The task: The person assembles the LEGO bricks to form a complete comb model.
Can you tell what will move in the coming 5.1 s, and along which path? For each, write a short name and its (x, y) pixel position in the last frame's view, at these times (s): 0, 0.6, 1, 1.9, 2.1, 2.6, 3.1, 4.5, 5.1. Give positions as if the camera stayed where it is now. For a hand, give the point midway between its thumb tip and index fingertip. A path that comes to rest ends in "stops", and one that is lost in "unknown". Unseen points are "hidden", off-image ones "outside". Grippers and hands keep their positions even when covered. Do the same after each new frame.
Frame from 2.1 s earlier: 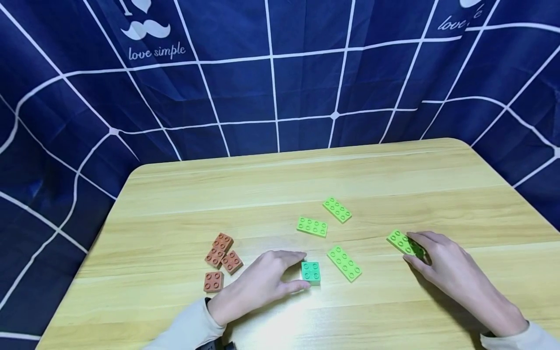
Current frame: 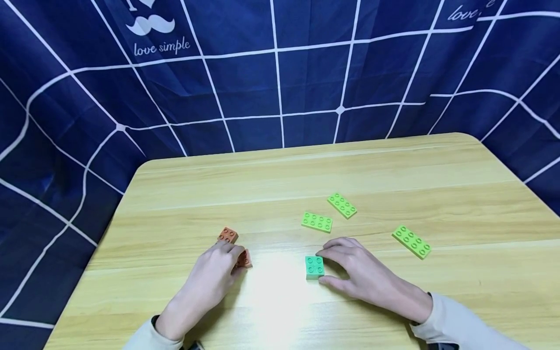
brown 2x2 brick: (243, 259) (263, 254) (292, 257) (308, 259) (309, 259) (310, 259) (310, 260) (308, 252) (308, 252)
left hand: (249, 266) (273, 257) (304, 259) (319, 265) (321, 265) (315, 265) (316, 268) (315, 265) (314, 254)
right hand: (326, 269) (324, 268) (323, 266) (321, 263) (320, 258) (320, 263) (319, 265) (364, 241) (422, 245)

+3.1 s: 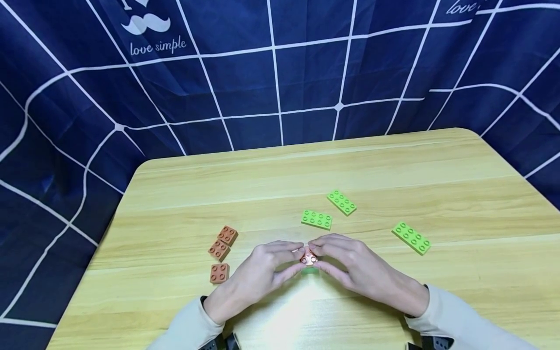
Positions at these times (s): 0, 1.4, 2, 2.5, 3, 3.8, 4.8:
lime green 2x4 plate: (412, 238) (412, 238) (416, 241) (408, 237) (382, 231) (335, 237) (319, 247)
left hand: (315, 265) (314, 262) (313, 251) (314, 252) (314, 251) (314, 251) (319, 253)
right hand: (318, 262) (363, 238) (422, 241) (415, 237) (387, 229) (340, 239) (326, 251)

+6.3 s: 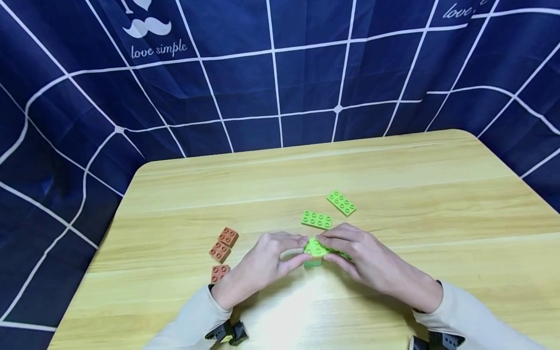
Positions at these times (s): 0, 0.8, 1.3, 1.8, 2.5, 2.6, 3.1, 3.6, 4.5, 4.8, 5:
brown 2x2 brick: (220, 274) (220, 274) (223, 274) (238, 266) (275, 246) (283, 246) (311, 245) (310, 246) (312, 242) stops
left hand: (320, 254) (239, 278) (231, 279) (249, 269) (286, 250) (294, 249) (322, 252) (319, 249) stops
right hand: (327, 249) (328, 247) (328, 248) (328, 248) (328, 247) (329, 248) (329, 242) (320, 247) (322, 246) (322, 246) (330, 235)

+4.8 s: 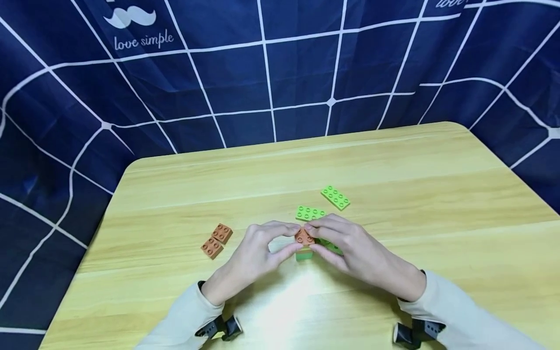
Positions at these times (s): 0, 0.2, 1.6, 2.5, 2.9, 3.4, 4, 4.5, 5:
brown 2x2 brick: (304, 238) (306, 239) (302, 255) stops
lime green 2x4 plate: (335, 197) (335, 197) (337, 198) (340, 200) (338, 202) (334, 205) (319, 225) (316, 235) (316, 234)
left hand: (310, 243) (309, 244) (310, 239) (310, 239) (310, 239) (310, 239) (309, 229) (311, 241) (311, 245)
right hand: (314, 241) (322, 230) (351, 201) (354, 202) (354, 202) (349, 207) (335, 228) (330, 238) (329, 238)

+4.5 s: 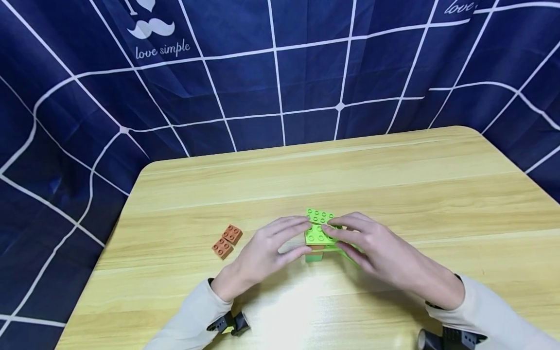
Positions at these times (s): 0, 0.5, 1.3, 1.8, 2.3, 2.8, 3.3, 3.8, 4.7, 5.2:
brown 2x2 brick: (223, 248) (223, 248) (223, 248) (223, 248) (223, 248) (224, 248) (218, 247) (233, 238) (290, 229) (309, 232)
left hand: (320, 241) (320, 245) (316, 249) (308, 237) (237, 237) (230, 254) (220, 248) (237, 240) (293, 231) (313, 234)

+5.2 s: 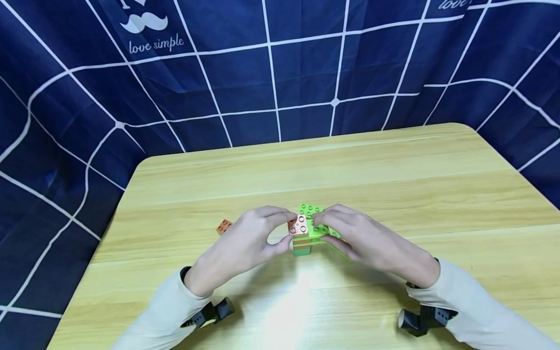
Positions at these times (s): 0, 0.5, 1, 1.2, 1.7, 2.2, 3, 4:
lime green 2x4 plate: (339, 251) (339, 251) (339, 251) (339, 251) (339, 251) (339, 251) (345, 242) (356, 213)
left hand: (303, 229) (303, 229) (302, 238) (302, 238) (304, 240) (305, 239) (310, 248) (307, 255)
right hand: (326, 234) (316, 239) (317, 236) (317, 235) (334, 224) (352, 241) (359, 243) (371, 214)

